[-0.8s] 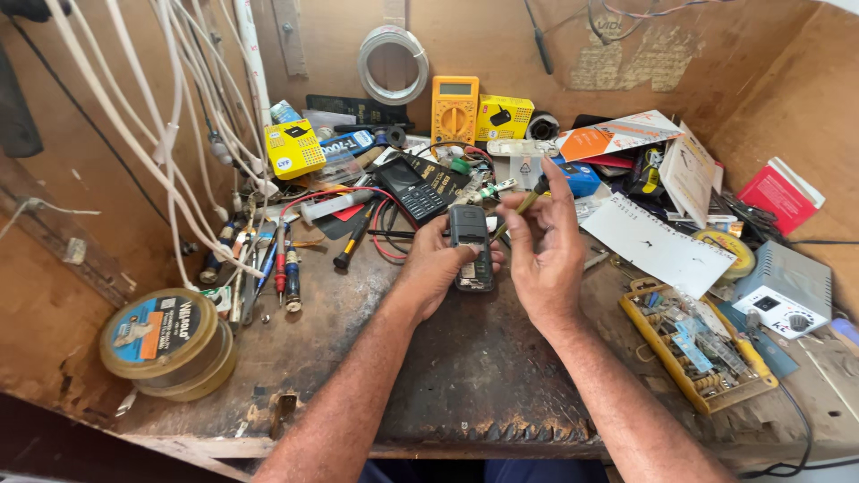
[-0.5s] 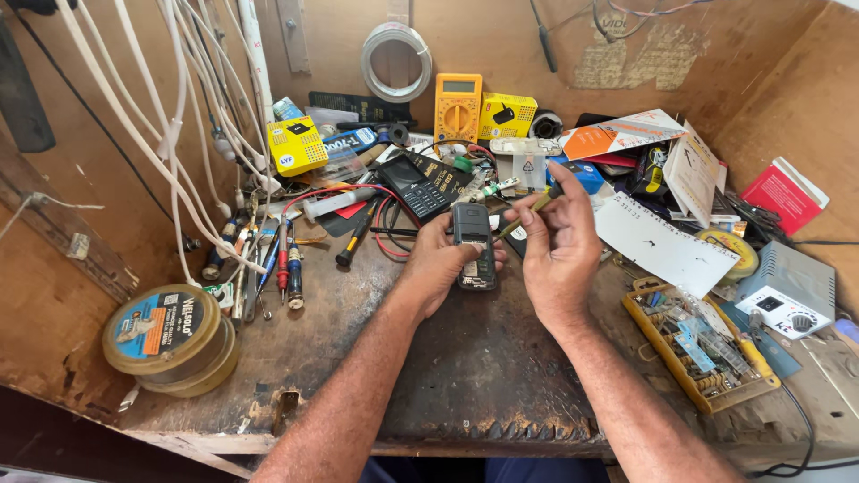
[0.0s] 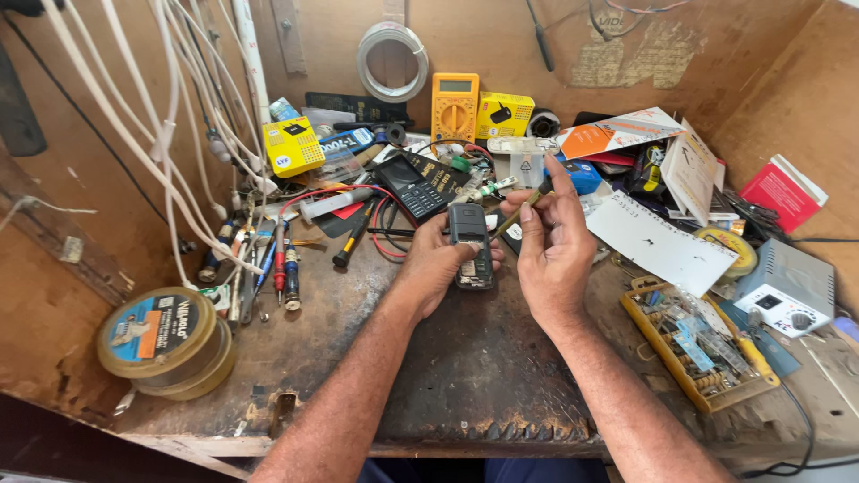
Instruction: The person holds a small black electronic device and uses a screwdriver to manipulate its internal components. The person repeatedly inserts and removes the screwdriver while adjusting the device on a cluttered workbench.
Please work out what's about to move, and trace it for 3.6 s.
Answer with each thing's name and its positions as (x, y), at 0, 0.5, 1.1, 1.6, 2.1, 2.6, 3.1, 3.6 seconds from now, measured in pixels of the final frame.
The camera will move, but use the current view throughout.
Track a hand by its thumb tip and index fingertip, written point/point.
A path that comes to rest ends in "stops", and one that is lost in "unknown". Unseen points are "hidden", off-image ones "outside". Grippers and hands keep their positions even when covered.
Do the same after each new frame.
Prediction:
small black mobile phone with open back: (471, 246) (473, 244) (472, 243) (498, 221) (487, 229) (462, 215) (473, 234) (477, 236)
yellow-green screwdriver with black cap: (522, 209) (517, 208) (534, 211) (554, 210) (553, 209) (552, 207) (547, 198) (546, 197)
left hand: (478, 248)/(482, 218) (480, 248)/(485, 219) (478, 245)/(481, 220) (489, 236)/(498, 197) (461, 245)/(489, 220) (465, 215)/(458, 197) (471, 241)/(471, 215) (477, 242)/(481, 223)
right hand: (520, 209)/(546, 163) (509, 219)/(535, 166) (525, 225)/(550, 171) (539, 216)/(578, 170) (537, 214)/(573, 170) (536, 212)/(573, 171) (542, 203)/(554, 192) (534, 201)/(568, 173)

